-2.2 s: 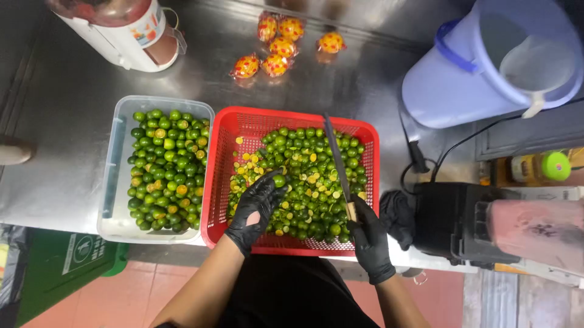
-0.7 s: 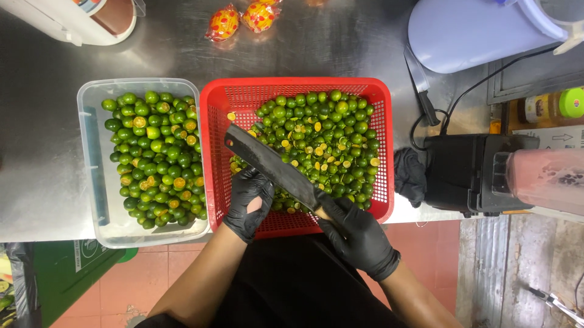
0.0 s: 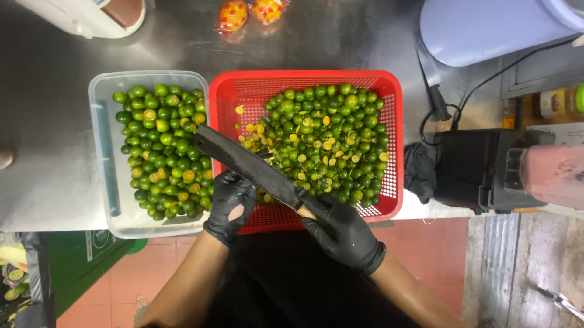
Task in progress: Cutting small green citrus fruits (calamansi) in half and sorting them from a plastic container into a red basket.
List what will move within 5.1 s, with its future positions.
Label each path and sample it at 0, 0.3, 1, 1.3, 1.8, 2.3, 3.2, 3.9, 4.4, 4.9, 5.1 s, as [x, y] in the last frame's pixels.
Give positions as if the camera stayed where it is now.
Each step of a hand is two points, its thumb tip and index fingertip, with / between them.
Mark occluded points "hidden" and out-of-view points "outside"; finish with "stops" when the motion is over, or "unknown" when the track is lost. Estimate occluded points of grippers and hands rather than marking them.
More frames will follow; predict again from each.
large knife with dark blade and wooden handle: [255, 171] [266, 179] [314, 145] [349, 146] [346, 162] [281, 177] [291, 181] [283, 179] [337, 161] [353, 170] [340, 170]
left hand: [252, 180]/[252, 170] [251, 174]/[250, 167] [228, 176]/[220, 164] [264, 160]/[267, 149] [266, 151]/[264, 137] [262, 169]/[261, 157] [267, 172]/[265, 159] [268, 175]/[266, 164] [223, 169]/[219, 149] [265, 144]/[265, 144] [268, 146]/[267, 135]
right hand: [305, 224]/[301, 192] [310, 232]/[306, 199] [340, 204]/[340, 183] [362, 201]/[369, 180] [361, 218]/[367, 194] [322, 231]/[324, 202] [332, 239]/[333, 209] [324, 236]/[324, 204] [354, 216]/[355, 194] [366, 227]/[371, 203] [358, 226]/[361, 203]

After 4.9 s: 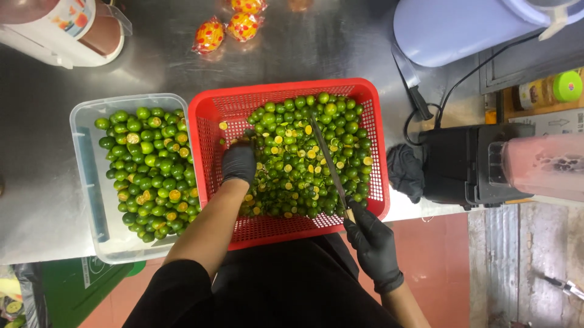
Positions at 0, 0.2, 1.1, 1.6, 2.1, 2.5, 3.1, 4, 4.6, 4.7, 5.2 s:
large knife with dark blade and wooden handle: [331, 169] [319, 171] [261, 178] [313, 157] [324, 164] [280, 170] [292, 176] [291, 210] [278, 179] [295, 173] [312, 175]
small green calamansi: hidden hidden hidden hidden hidden [249, 162] [247, 169] [223, 185] [206, 196] [167, 203] hidden
left hand: [250, 151]/[249, 150] [251, 151]/[249, 141] [257, 187]/[257, 179] [195, 184]/[182, 165] [272, 142]/[266, 129] [242, 170]/[241, 153] [239, 176]/[244, 160] [260, 198]/[256, 186] [207, 205]/[200, 192] [180, 206]/[161, 196] [268, 154]/[265, 149]
right hand: [348, 225]/[351, 201] [340, 225]/[342, 202] [307, 231]/[305, 203] [336, 212]/[335, 189] [344, 218]/[344, 196] [314, 222]/[314, 198] [323, 231]/[322, 208] [345, 252]/[336, 223] [322, 229]/[317, 204] [329, 224]/[327, 198] [342, 228]/[341, 205]

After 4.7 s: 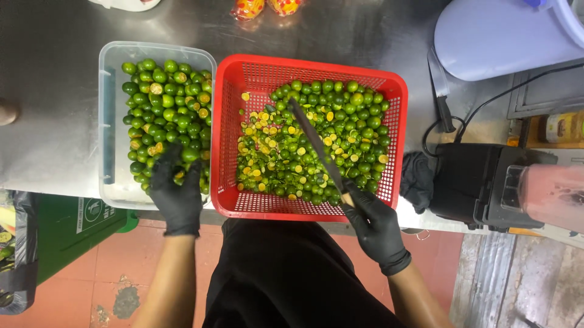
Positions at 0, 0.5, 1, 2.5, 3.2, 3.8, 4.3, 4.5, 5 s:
large knife with dark blade and wooden handle: [321, 152] [336, 159] [326, 155] [312, 148] [355, 163] [318, 158] [306, 160] [291, 172] [290, 170]
left hand: [202, 161]/[186, 147] [290, 134]/[288, 128] [270, 141]/[273, 136] [230, 154]/[225, 142] [299, 147]/[298, 132] [279, 158]/[292, 145] [275, 159]/[278, 148] [274, 164]/[275, 155] [285, 178]/[286, 168]
right hand: [345, 209]/[348, 183] [356, 217]/[359, 194] [346, 209]/[349, 187] [340, 211]/[341, 185] [369, 223]/[376, 201] [345, 217]/[349, 192] [338, 220]/[341, 196] [330, 229]/[333, 204] [328, 225]/[327, 196]

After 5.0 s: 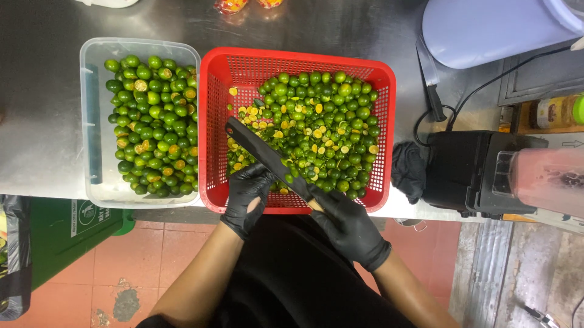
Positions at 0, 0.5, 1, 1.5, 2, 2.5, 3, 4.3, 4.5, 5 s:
large knife with dark blade and wooden handle: [275, 164] [314, 144] [316, 158] [303, 155] [281, 169] [314, 149] [351, 147] [281, 153] [272, 138] [266, 134]
left hand: [274, 174]/[275, 163] [233, 162]/[234, 149] [273, 147]/[276, 137] [266, 158]/[267, 147] [265, 163]/[263, 150] [208, 155]/[193, 140] [307, 127]/[303, 122] [276, 157]/[275, 141] [277, 156]/[275, 141] [270, 166]/[266, 149]
right hand: [315, 218]/[312, 188] [338, 202]/[340, 180] [340, 212]/[343, 191] [334, 213]/[335, 190] [323, 224]/[321, 199] [337, 205]/[338, 182] [363, 206]/[366, 185] [319, 212]/[324, 185] [313, 202]/[313, 173] [308, 196]/[308, 168]

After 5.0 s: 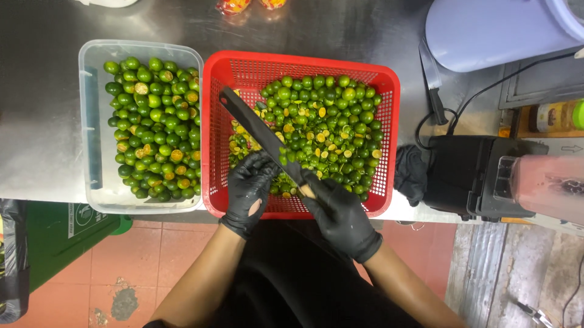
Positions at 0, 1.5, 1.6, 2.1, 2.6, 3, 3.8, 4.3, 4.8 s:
large knife with dark blade and wooden handle: [265, 139] [299, 152] [288, 153] [280, 158] [308, 143] [335, 152] [287, 163] [276, 149] [322, 148]
small green calamansi: hidden [283, 145] [277, 145] [244, 145] [200, 145] hidden hidden hidden hidden
left hand: [268, 170]/[265, 153] [283, 156]/[276, 137] [276, 155]/[271, 137] [268, 156]/[266, 144] [206, 152]/[196, 139] [290, 129]/[283, 124] [270, 153]/[267, 140] [277, 175]/[277, 162] [247, 139]/[252, 121]
right hand: [307, 203]/[307, 174] [332, 210]/[333, 184] [326, 212]/[326, 184] [322, 217]/[322, 190] [332, 203]/[333, 180] [350, 210]/[353, 189] [329, 218]/[328, 191] [313, 208]/[314, 180] [343, 207]/[345, 188]

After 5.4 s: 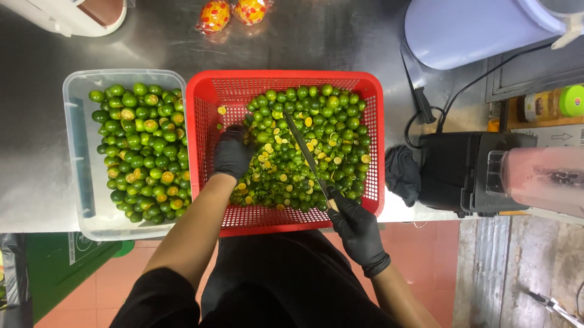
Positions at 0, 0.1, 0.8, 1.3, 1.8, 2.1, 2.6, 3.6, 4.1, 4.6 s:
large knife with dark blade and wooden handle: [309, 159] [308, 159] [293, 158] [271, 175] [289, 150] [304, 158] [325, 163] [265, 171] [294, 167] [321, 162]
small green calamansi: hidden hidden [269, 159] [238, 161] [200, 163] hidden hidden hidden hidden hidden
left hand: [253, 142]/[246, 125] [260, 140]/[258, 124] [265, 165]/[267, 145] [255, 167]/[251, 155] [205, 173]/[193, 164] [231, 151]/[230, 139] [259, 132]/[254, 114] [251, 168]/[252, 157] [193, 163]/[170, 143] [277, 121]/[263, 109]
right hand: [331, 214]/[333, 193] [330, 215]/[332, 193] [326, 217]/[328, 194] [318, 227]/[316, 201] [324, 212]/[324, 189] [331, 216]/[331, 198] [343, 222]/[347, 199] [307, 225]/[304, 199] [322, 218]/[321, 195] [340, 215]/[340, 195]

